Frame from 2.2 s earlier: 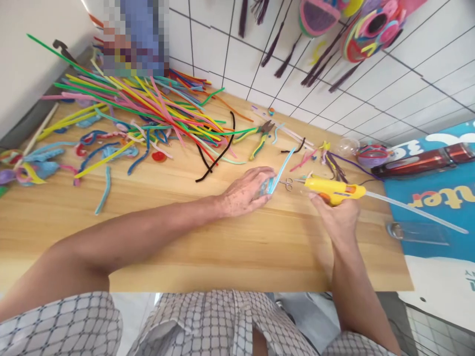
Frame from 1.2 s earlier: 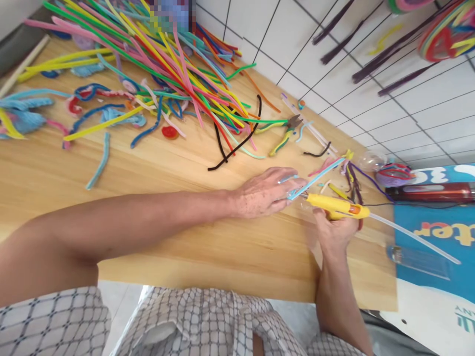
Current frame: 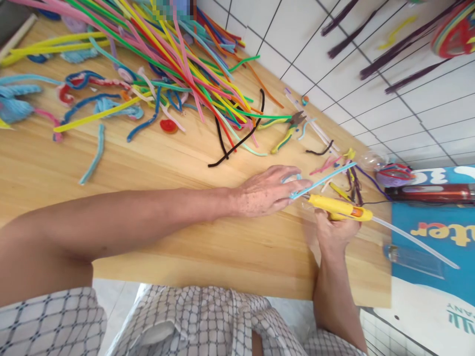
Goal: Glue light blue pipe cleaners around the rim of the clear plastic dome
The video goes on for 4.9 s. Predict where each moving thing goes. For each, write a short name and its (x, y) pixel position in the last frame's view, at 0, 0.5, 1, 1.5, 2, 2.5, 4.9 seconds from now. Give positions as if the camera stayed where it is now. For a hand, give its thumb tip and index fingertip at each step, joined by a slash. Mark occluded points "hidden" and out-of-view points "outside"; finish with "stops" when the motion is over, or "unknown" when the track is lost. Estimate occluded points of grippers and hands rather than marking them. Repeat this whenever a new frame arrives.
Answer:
yellow hot glue gun: (339, 208) (339, 208) (340, 209) (339, 209) (340, 209) (341, 209) (394, 223)
light blue pipe cleaner: (321, 181) (321, 181) (321, 180) (321, 180) (321, 180) (321, 180) (310, 177)
right hand: (317, 207)/(324, 206) (317, 207)/(324, 206) (317, 208)/(324, 205) (317, 209)/(325, 205) (318, 208)/(325, 206) (318, 208)/(326, 206) (374, 222)/(379, 227)

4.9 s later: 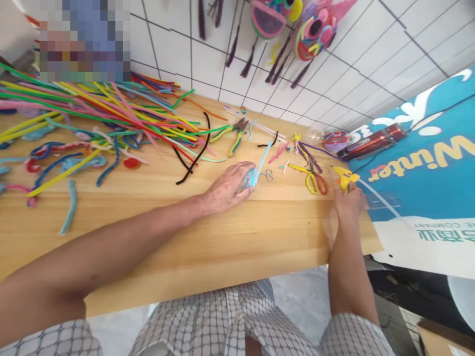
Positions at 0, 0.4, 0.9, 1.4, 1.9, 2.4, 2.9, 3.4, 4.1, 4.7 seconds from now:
light blue pipe cleaner: (260, 164) (262, 163) (255, 168) (253, 174) (253, 175) (252, 177) (250, 177) (248, 175) (249, 177) (251, 180)
right hand: (333, 183)/(339, 186) (268, 188)/(259, 176) (260, 185)/(252, 169) (259, 187)/(257, 167) (258, 188)/(253, 177) (254, 190)/(253, 176) (248, 192)/(251, 175) (248, 192)/(250, 175) (248, 192)/(250, 175) (250, 194)/(254, 175)

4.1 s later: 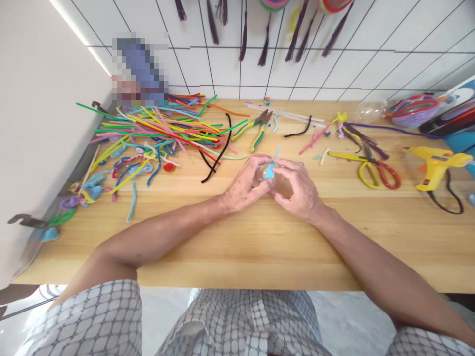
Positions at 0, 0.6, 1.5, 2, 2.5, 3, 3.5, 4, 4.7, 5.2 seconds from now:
clear plastic dome: (266, 173) (267, 178) (266, 175) (268, 163) (265, 169) (266, 171) (267, 170) stops
light blue pipe cleaner: (271, 170) (273, 173) (272, 171) (273, 159) (270, 165) (272, 168) (273, 166) stops
left hand: (273, 183)/(273, 163) (275, 188)/(276, 163) (273, 186)/(276, 163) (275, 171)/(275, 151) (273, 178)/(275, 155) (274, 181)/(277, 157) (273, 181)/(277, 156) stops
right hand: (272, 188)/(270, 167) (275, 190)/(273, 167) (272, 189)/(270, 167) (273, 177)/(273, 154) (272, 181)/(273, 156) (271, 184)/(274, 158) (272, 182)/(277, 156) (273, 182)/(274, 156) stops

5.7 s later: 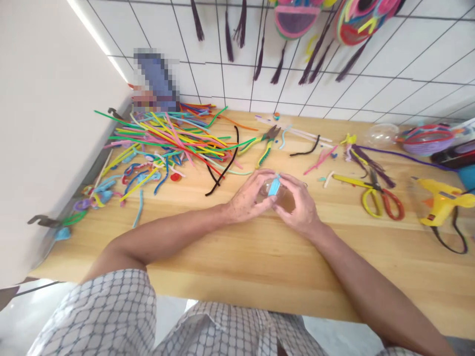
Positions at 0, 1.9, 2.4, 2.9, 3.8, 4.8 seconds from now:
clear plastic dome: (269, 189) (277, 191) (279, 190) (279, 190) (271, 189) (269, 188)

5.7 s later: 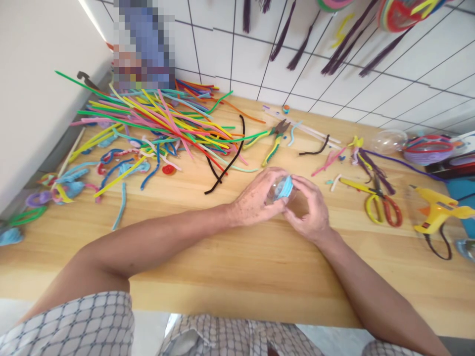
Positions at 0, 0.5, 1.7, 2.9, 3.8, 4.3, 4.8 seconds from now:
yellow hot glue gun: (441, 209) (441, 209) (441, 209) (449, 212) (346, 195) stops
light blue pipe cleaner: (287, 187) (287, 187) (297, 185) (296, 183) (297, 176) (303, 178) (304, 176)
right hand: (281, 204)/(292, 180) (281, 203)/(292, 178) (290, 192)/(292, 181) (417, 206)/(441, 220) (319, 197)/(328, 199) stops

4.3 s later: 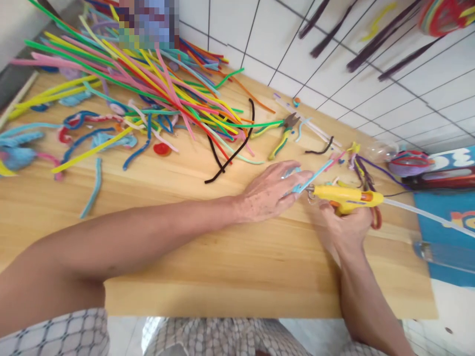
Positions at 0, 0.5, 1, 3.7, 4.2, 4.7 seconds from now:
yellow hot glue gun: (347, 197) (349, 198) (351, 199) hidden (357, 202) (359, 207)

